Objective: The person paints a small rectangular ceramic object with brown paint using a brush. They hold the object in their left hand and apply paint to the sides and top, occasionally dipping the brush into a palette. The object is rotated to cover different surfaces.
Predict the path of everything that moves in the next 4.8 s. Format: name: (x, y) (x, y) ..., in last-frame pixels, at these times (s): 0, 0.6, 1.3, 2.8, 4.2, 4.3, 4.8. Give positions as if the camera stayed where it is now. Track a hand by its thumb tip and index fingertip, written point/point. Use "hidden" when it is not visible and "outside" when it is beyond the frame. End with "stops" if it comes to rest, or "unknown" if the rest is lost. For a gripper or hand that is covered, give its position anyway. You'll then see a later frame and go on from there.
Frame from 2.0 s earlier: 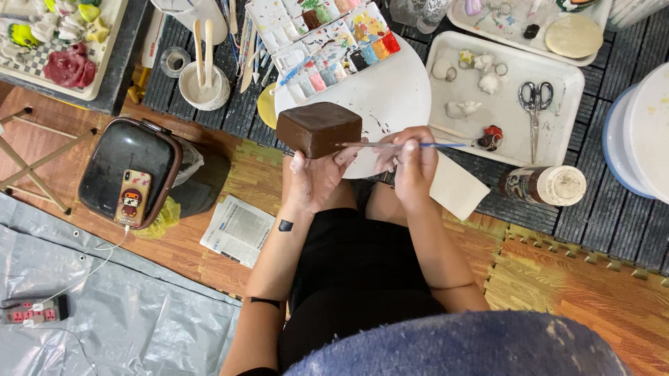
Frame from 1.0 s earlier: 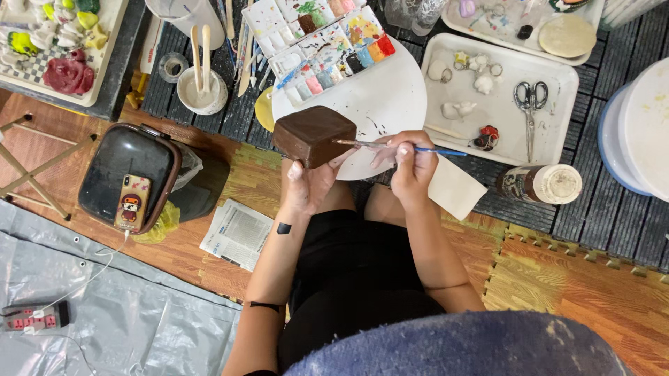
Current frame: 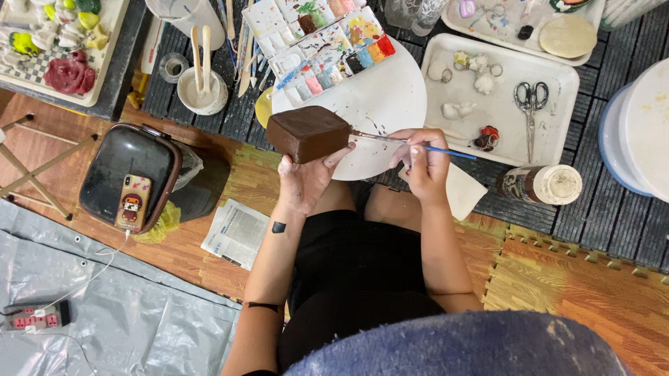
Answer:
brown rectangular ceramic monster figure: (307, 134) (304, 133) (307, 130) (343, 131) (357, 127) stops
thin blue-handled paintbrush: (413, 144) (406, 151) (414, 124) (415, 121) (426, 123) (432, 124) (420, 166)
left hand: (285, 156)/(325, 121) (288, 156)/(323, 121) (310, 162)/(311, 130) (352, 170)/(313, 112) (357, 171)/(338, 83) (335, 165)/(315, 89) (319, 163)/(317, 157)
right hand: (415, 143)/(412, 141) (404, 150)/(403, 147) (427, 122)/(418, 123) (423, 122)/(418, 118) (437, 125)/(433, 122) (445, 128)/(442, 122) (420, 163)/(422, 160)

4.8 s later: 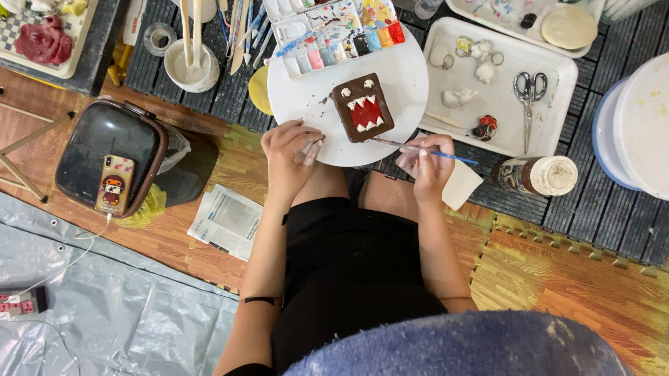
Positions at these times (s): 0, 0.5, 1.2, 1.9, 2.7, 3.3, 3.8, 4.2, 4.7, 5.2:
thin blue-handled paintbrush: (423, 150) (424, 147) (397, 160) (380, 172) (438, 139) (436, 158) (413, 150) (417, 149) (415, 149) (424, 152)
left hand: (320, 145)/(319, 139) (327, 150)/(322, 146) (357, 187)/(350, 177) (354, 190)/(345, 181) (356, 153)/(341, 127) (360, 153)/(337, 118) (354, 155)/(334, 116) stops
right hand: (424, 148)/(426, 145) (430, 145)/(431, 144) (366, 181)/(393, 181) (360, 192)/(381, 191) (403, 150)/(421, 155) (433, 153)/(431, 150) (414, 146)/(415, 143) (414, 145)/(417, 141) (417, 146)/(418, 142) (428, 144)/(429, 142)

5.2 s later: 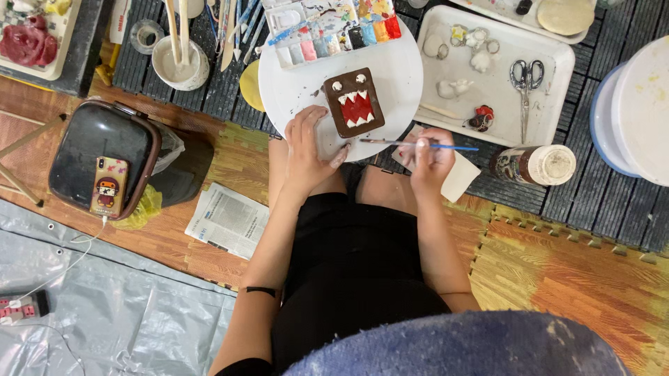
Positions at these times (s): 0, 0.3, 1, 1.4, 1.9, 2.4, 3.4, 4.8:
thin blue-handled paintbrush: (418, 144) (409, 148) (413, 150) (435, 141) (434, 134) (444, 120) (430, 55) (428, 75)
left hand: (344, 147)/(322, 109) (346, 147)/(323, 109) (346, 148)/(323, 109) (349, 159)/(318, 113) (339, 151)/(308, 115) (333, 150)/(309, 117) (326, 105)/(324, 97) (321, 107)/(320, 98)
right hand: (421, 136)/(423, 134) (403, 144)/(409, 138) (408, 149)/(415, 143) (437, 136)/(442, 131) (438, 128)/(426, 126) (456, 122)/(443, 118) (436, 56)/(433, 54) (434, 78)/(433, 75)

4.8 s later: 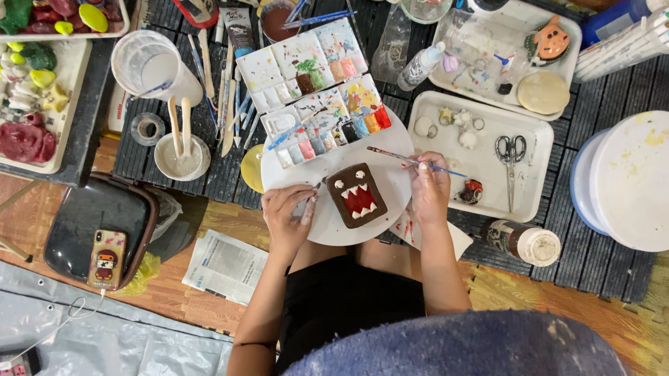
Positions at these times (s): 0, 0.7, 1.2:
thin blue-handled paintbrush: (417, 162) (458, 144) (437, 171)
left hand: (313, 200)/(312, 194) (286, 205)/(280, 206) (295, 199)/(290, 196)
right hand: (423, 166)/(422, 162) (453, 143)/(458, 139) (396, 194)/(425, 175)

